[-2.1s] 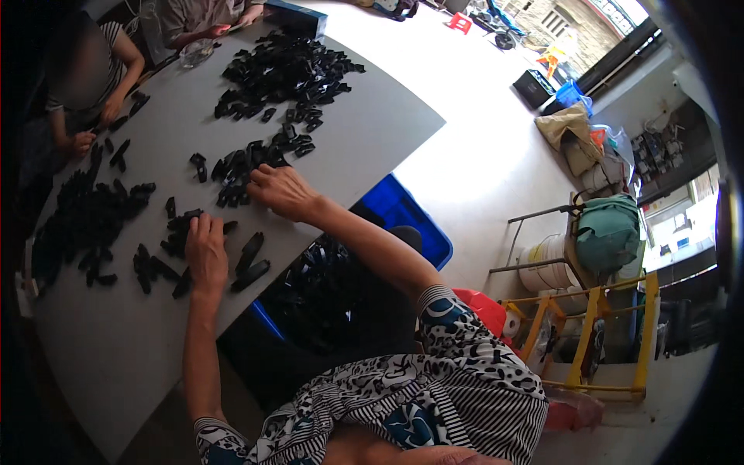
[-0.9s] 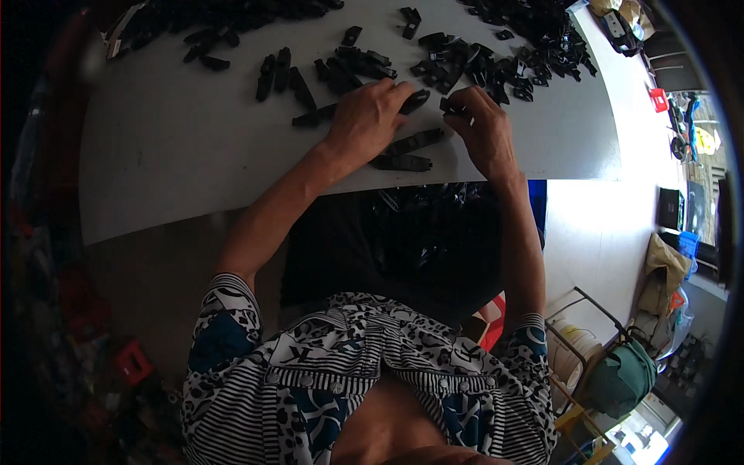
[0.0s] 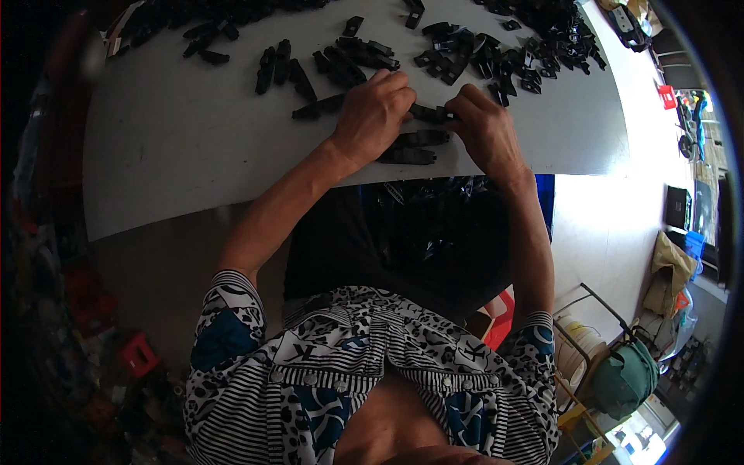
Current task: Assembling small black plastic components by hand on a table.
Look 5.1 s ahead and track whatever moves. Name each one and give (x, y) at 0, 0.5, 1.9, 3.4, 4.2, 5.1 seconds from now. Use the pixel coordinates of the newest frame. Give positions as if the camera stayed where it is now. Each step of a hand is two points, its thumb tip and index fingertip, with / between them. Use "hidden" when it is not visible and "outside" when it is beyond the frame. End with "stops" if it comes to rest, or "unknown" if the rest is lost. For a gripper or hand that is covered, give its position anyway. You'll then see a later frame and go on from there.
long black plastic piece: (407, 156) (407, 156) (407, 156) (407, 156) (413, 221) hidden
long black plastic piece: (422, 138) (422, 138) (422, 138) (422, 138) (424, 201) hidden
long black plastic piece: (425, 114) (429, 119) (419, 134) (419, 134) (432, 186) hidden
long black plastic piece: (319, 107) (319, 107) (415, 99) (418, 96) (435, 166) hidden
left hand: (400, 112)/(405, 100) (408, 119)/(411, 114) (397, 103)/(399, 85) (332, 78)/(342, 52) (338, 80)/(342, 55) (334, 79)/(337, 63)
right hand: (451, 122)/(451, 108) (432, 127)/(440, 118) (452, 83)/(445, 69) (446, 67)/(440, 65) (450, 159)/(431, 152) (425, 124)/(420, 109)

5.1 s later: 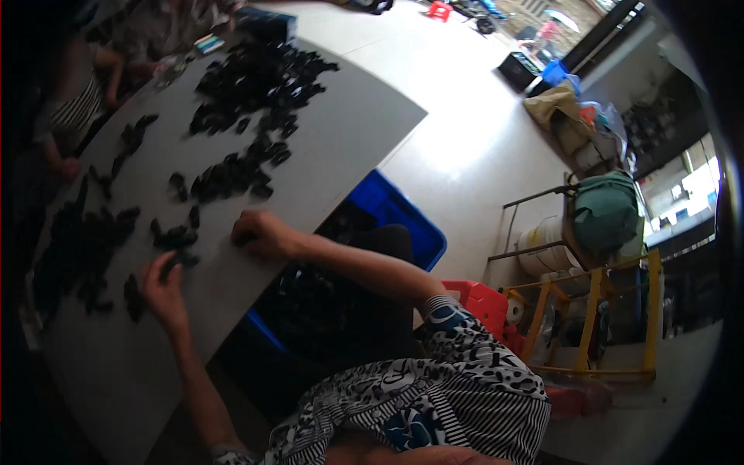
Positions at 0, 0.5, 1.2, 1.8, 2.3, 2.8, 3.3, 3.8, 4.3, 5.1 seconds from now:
long black plastic piece: (174, 263) (217, 265) (221, 265) (224, 264) (227, 271) stops
long black plastic piece: hidden (176, 252) (176, 252) (176, 252) (176, 252) (190, 250) (211, 255) (213, 249) (218, 252) (226, 257)
small black plastic clip: hidden hidden hidden hidden hidden hidden hidden (233, 220) (232, 236) hidden
left hand: (175, 266)/(168, 254) (229, 269)/(219, 258) (232, 268)/(220, 256) (233, 271)/(222, 259) (237, 276)/(230, 261) (191, 264)/(186, 255) (226, 256)/(211, 240) (222, 261)/(211, 244) (220, 263)/(211, 249) (194, 247)/(183, 228)
right hand: (248, 248)/(237, 241) (242, 247)/(237, 243) (250, 245)/(233, 237) (256, 246)/(253, 242) (256, 259)/(248, 251) (223, 204)/(210, 205) (234, 205)/(222, 196) (233, 226)/(227, 213) (238, 237)/(231, 226) (219, 197)/(211, 188)

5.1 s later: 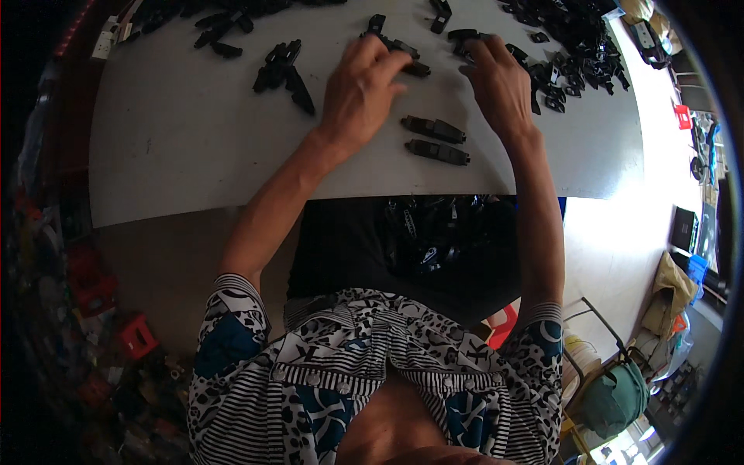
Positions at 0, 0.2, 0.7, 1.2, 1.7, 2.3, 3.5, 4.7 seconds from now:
long black plastic piece: (410, 67) (412, 80) (413, 87) (415, 89) (430, 106) (433, 117) stops
long black plastic piece: (400, 48) (400, 48) (400, 48) (400, 48) (400, 48) (416, 69) (413, 67) (410, 67)
small black plastic clip: hidden (457, 49) (433, 66) (435, 90) hidden hidden hidden hidden
small black plastic clip: hidden hidden hidden hidden hidden hidden (439, 61) (422, 63)
left hand: (397, 84)/(407, 59) (392, 78)/(403, 57) (424, 62)/(425, 58) (392, 92)/(395, 75) (404, 106)/(409, 92) (400, 76)/(410, 60) (411, 80)/(426, 56) (411, 60)/(420, 66)
right hand: (465, 70)/(465, 56) (465, 64)/(461, 50) (425, 73)/(428, 53) (440, 98)/(446, 88) (438, 87)/(443, 83) (468, 69)/(458, 51) (465, 75)/(461, 72) (427, 65)/(412, 52)

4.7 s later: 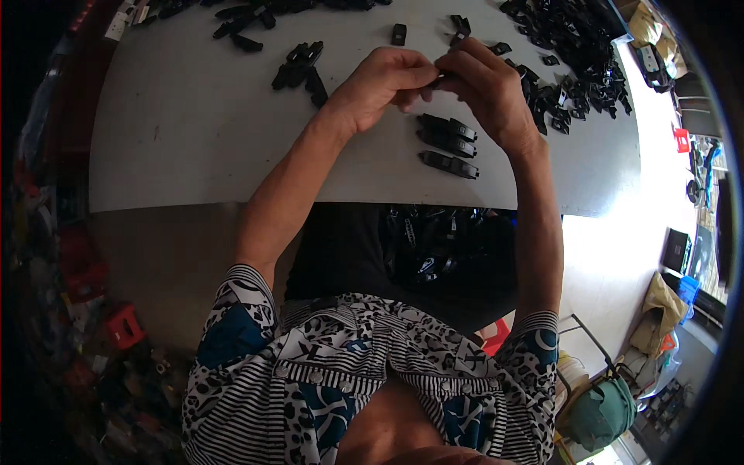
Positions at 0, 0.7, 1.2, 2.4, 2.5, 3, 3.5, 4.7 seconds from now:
long black plastic piece: (435, 80) (424, 85) (427, 92) (430, 116) (430, 116) (430, 116) (430, 116) hidden
long black plastic piece: (316, 88) (316, 88) (316, 88) (350, 86) (360, 74) (409, 83) (413, 81) hidden
small black plastic clip: (444, 77) (454, 83) (453, 95) hidden hidden hidden hidden hidden
small black plastic clip: (399, 35) (399, 35) (399, 35) (420, 42) (422, 43) (452, 67) (436, 79) hidden
left hand: (433, 73)/(440, 80) (411, 91)/(417, 73) (413, 97)/(412, 79) (339, 85)/(348, 74) (359, 81)/(366, 64) (405, 89)/(395, 71) (400, 89)/(401, 70) (333, 91)/(331, 72)
right hand: (447, 80)/(435, 65) (460, 95)/(460, 80) (462, 104)/(462, 91) (417, 39)/(404, 32) (428, 39)/(417, 34) (445, 71)/(449, 56) (439, 91)/(437, 72) (478, 203)/(474, 192)

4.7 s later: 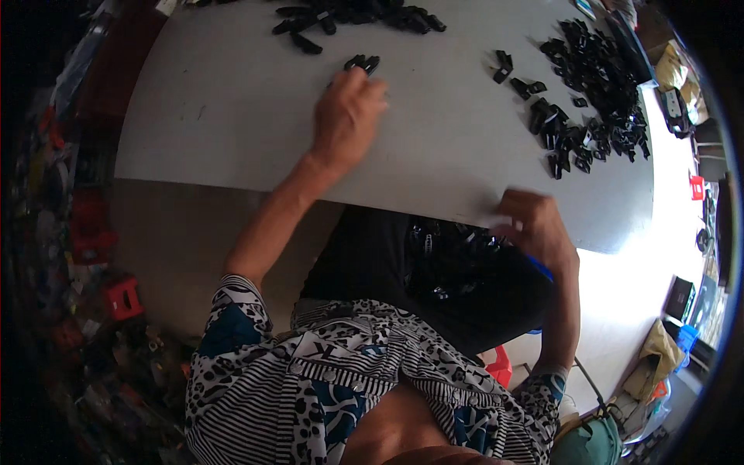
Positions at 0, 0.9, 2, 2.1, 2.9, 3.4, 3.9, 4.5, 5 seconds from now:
long black plastic piece: (353, 64) (435, 126) (445, 131) (449, 132) (443, 162) stops
long black plastic piece: (370, 65) (370, 65) (370, 65) (370, 65) (397, 87) (407, 95) (433, 100) (422, 99) (427, 103)
small black plastic clip: (501, 74) (494, 99) (465, 135) (467, 137) hidden hidden hidden hidden hidden
small black plastic clip: (505, 59) (505, 59) (505, 59) (505, 59) (505, 59) (493, 67) (446, 85) (444, 100) (447, 105)
left hand: (381, 105)/(382, 87) (422, 126)/(429, 111) (428, 135)/(432, 120) (428, 135)/(433, 121) (380, 80)/(374, 59) (390, 82)/(411, 71) (438, 92)/(436, 84) (410, 102)/(412, 88) (413, 103)/(417, 91)
right hand: (500, 229)/(499, 218) (487, 114)/(503, 105) (466, 149)/(473, 141) (468, 149)/(476, 142) (488, 108)/(492, 97) (504, 73)/(505, 68) (456, 85)/(455, 90) (452, 113)/(455, 99) (456, 119)/(463, 110)

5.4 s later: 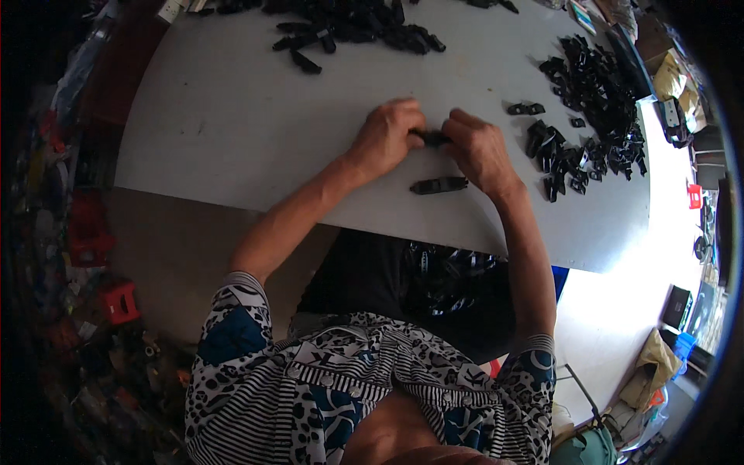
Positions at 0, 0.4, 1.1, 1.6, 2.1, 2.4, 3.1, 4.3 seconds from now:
long black plastic piece: (439, 185) (444, 282) hidden hidden hidden hidden hidden hidden
long black plastic piece: (431, 137) (459, 258) hidden hidden hidden hidden hidden hidden
bunch of long black plastic pieces: hidden outside outside outside outside (477, 16) (451, 104) (467, 284)
left hand: (418, 138)/(422, 128) (439, 257)/(450, 246) outside outside outside (486, 9)/(481, 1) (462, 65)/(463, 49) (455, 306)/(471, 286)
right hand: (447, 142)/(452, 135) (483, 261)/(483, 248) (530, 23)/(532, 19) outside outside (487, 18)/(487, 12) (467, 84)/(458, 69) (478, 291)/(484, 286)

